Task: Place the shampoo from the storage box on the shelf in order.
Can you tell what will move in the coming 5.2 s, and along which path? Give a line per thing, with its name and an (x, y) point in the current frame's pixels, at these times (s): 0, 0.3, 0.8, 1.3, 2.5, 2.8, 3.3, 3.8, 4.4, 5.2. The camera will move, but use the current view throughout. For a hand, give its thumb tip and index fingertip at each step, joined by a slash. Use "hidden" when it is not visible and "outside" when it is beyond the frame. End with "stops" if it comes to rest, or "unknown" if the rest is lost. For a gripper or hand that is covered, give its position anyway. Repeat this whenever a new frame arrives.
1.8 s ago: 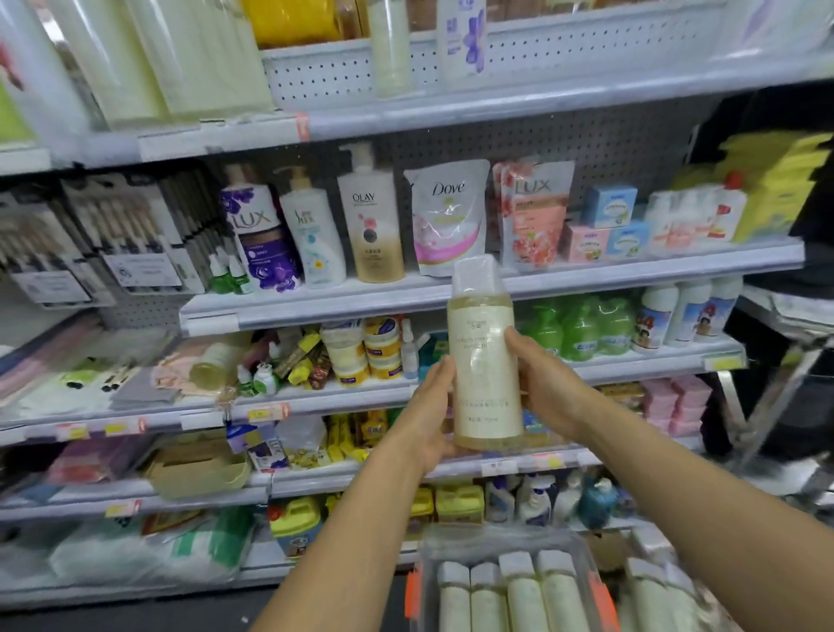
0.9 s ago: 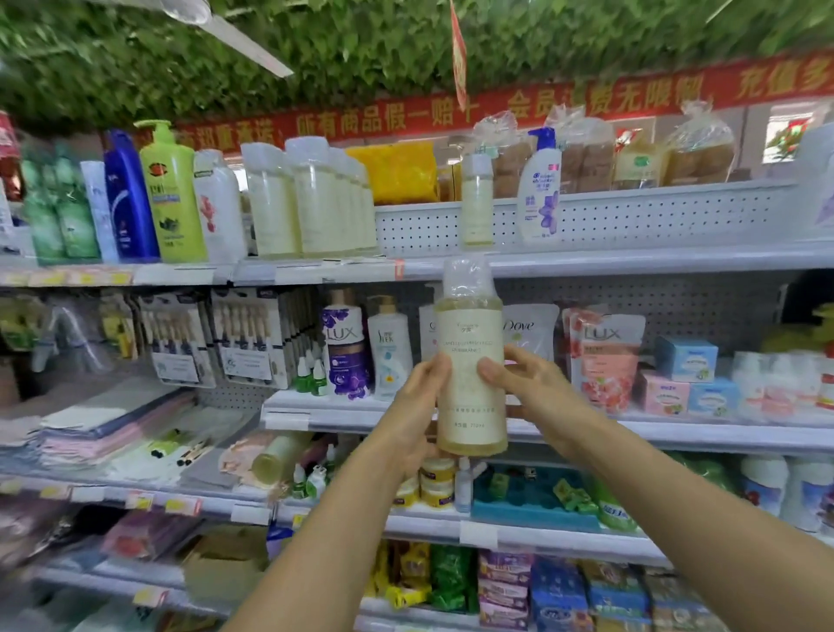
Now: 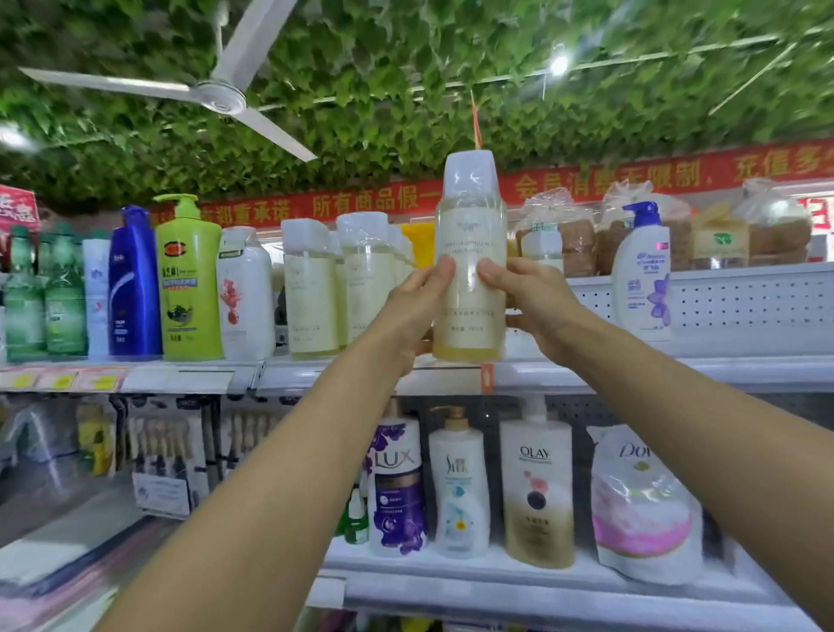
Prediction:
pale yellow shampoo bottle with white cap: (469, 258) (449, 248) (446, 278) (446, 281) (449, 285) (447, 284) (457, 293) stops
left hand: (449, 253)/(456, 266) (433, 248)/(439, 257) (433, 279)/(436, 283) (451, 323)/(439, 301) (451, 326)/(446, 318) (456, 319)/(450, 307) (488, 352)/(481, 343) (637, 593)/(654, 599) outside outside
right hand: (477, 263)/(471, 266) (454, 256)/(453, 256) (450, 284)/(453, 278) (447, 310)/(457, 302) (449, 308)/(459, 300) (466, 305)/(481, 291) (564, 358)/(550, 348) (745, 616)/(720, 606) outside outside

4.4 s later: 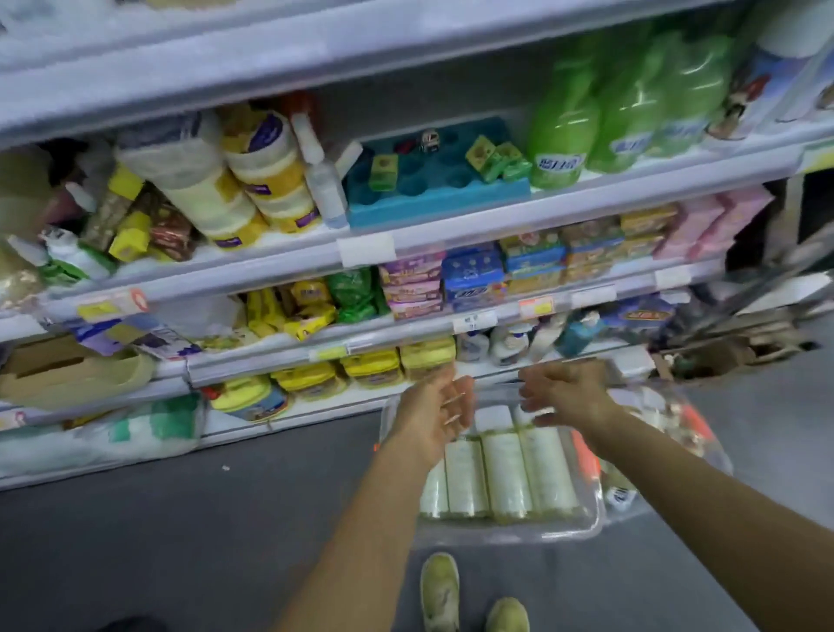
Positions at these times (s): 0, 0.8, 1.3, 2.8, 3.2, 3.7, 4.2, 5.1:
pale yellow shampoo bottle with white cap: (504, 464) (502, 452) (491, 460) (470, 376) (423, 321) hidden hidden hidden
left hand: (456, 374)/(463, 376) (500, 464)/(493, 462) (509, 468)/(491, 465) (452, 379)/(447, 367) (409, 330)/(385, 282) unknown
right hand: (525, 377)/(520, 380) (513, 489)/(515, 464) (512, 472)/(500, 471) (507, 365)/(494, 347) (492, 310)/(472, 242) unknown

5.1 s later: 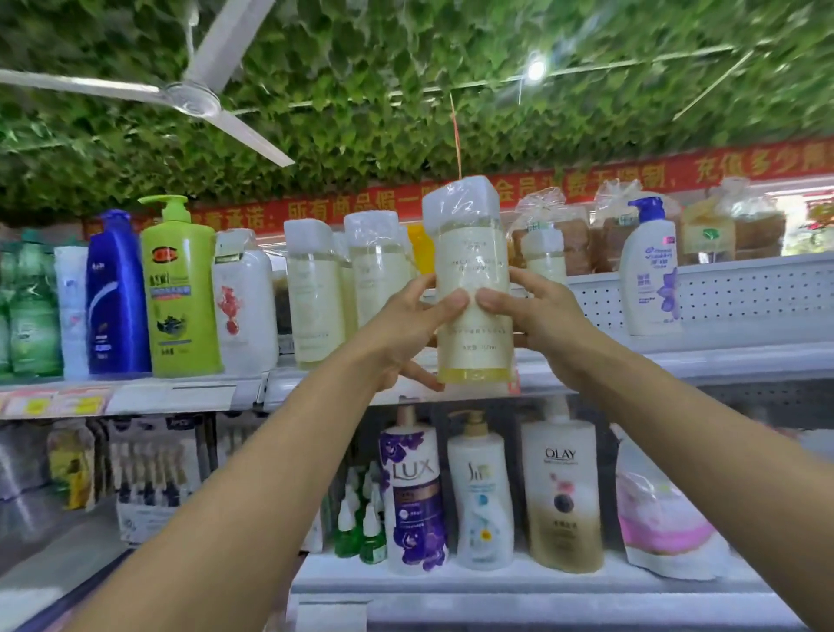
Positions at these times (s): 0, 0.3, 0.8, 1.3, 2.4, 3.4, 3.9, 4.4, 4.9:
pale yellow shampoo bottle with white cap: (470, 281) (462, 251) (458, 283) (457, 284) (456, 287) (457, 295) stops
left hand: (465, 290)/(452, 280) (460, 266)/(444, 246) (458, 299)/(451, 276) (484, 323)/(438, 278) (475, 326)/(431, 285) (478, 306)/(459, 295) (595, 470)/(599, 461) outside outside
right hand: (476, 295)/(483, 269) (468, 272)/(477, 240) (460, 300)/(470, 269) (456, 297)/(458, 280) (453, 299)/(450, 292) (554, 293)/(535, 289) (666, 474)/(639, 459) outside outside

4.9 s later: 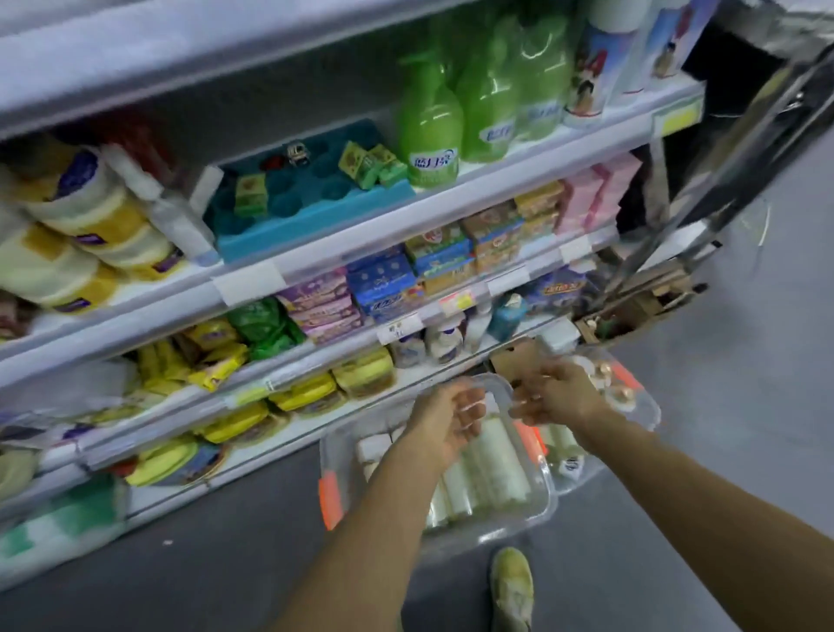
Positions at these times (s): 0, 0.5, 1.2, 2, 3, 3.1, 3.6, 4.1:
pale yellow shampoo bottle with white cap: (496, 456) (494, 446) (485, 452) (396, 438) outside outside hidden hidden
left hand: (473, 384)/(484, 392) (475, 451)/(487, 454) (451, 443)/(484, 451) (345, 432)/(379, 437) outside outside unknown
right hand: (524, 380)/(521, 384) (507, 458)/(507, 443) (502, 449)/(498, 442) (419, 436)/(406, 425) outside outside unknown

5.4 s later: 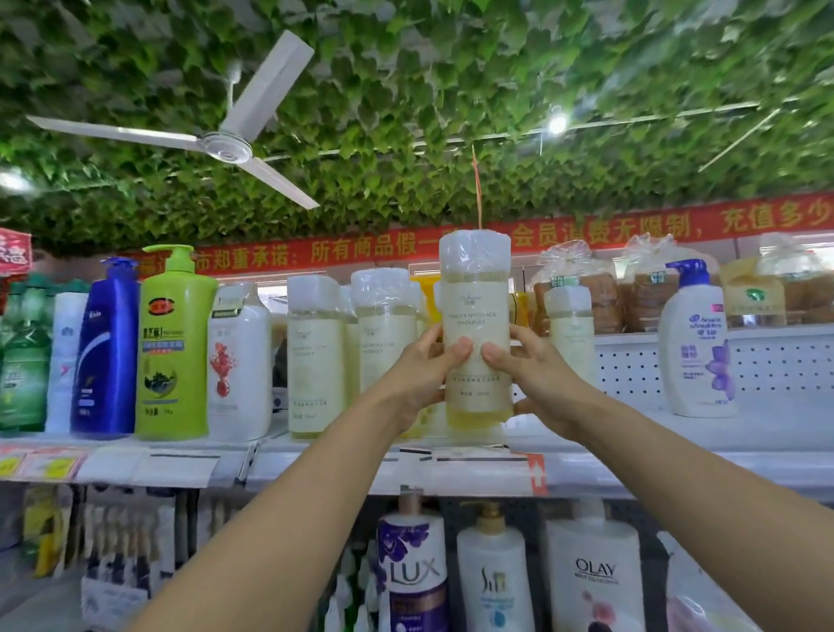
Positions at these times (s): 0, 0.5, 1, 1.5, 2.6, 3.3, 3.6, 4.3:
pale yellow shampoo bottle with white cap: (476, 327) (472, 351) (474, 351) (471, 351) (470, 349) (475, 362) stops
left hand: (472, 335)/(470, 321) (469, 362)/(467, 345) (513, 396)/(439, 337) (503, 391)/(437, 349) (496, 384)/(442, 354) outside/(656, 626) outside outside
right hand: (480, 344)/(484, 330) (476, 369)/(481, 355) (476, 343)/(478, 343) (474, 347)/(474, 345) (516, 354)/(520, 343) (727, 629)/(696, 604) outside unknown

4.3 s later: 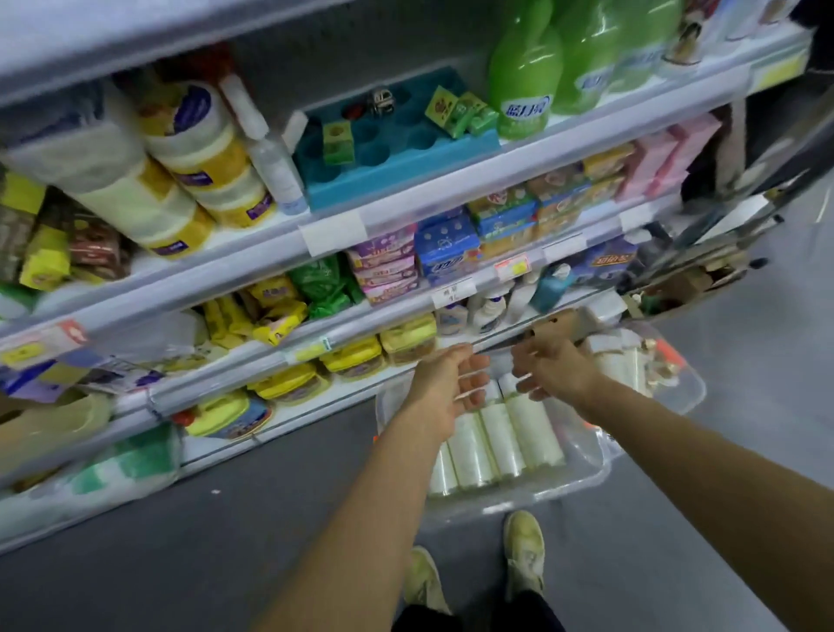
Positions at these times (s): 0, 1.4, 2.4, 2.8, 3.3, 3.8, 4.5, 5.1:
pale yellow shampoo bottle with white cap: (533, 424) (528, 416) (485, 416) (430, 381) (220, 321) hidden hidden hidden
left hand: (472, 350)/(477, 352) (509, 426)/(526, 434) (472, 396)/(483, 419) (412, 371)/(422, 370) (165, 309)/(235, 286) unknown
right hand: (516, 358)/(513, 363) (514, 446)/(552, 433) (503, 448)/(494, 437) (443, 396)/(438, 377) (238, 310)/(264, 278) unknown

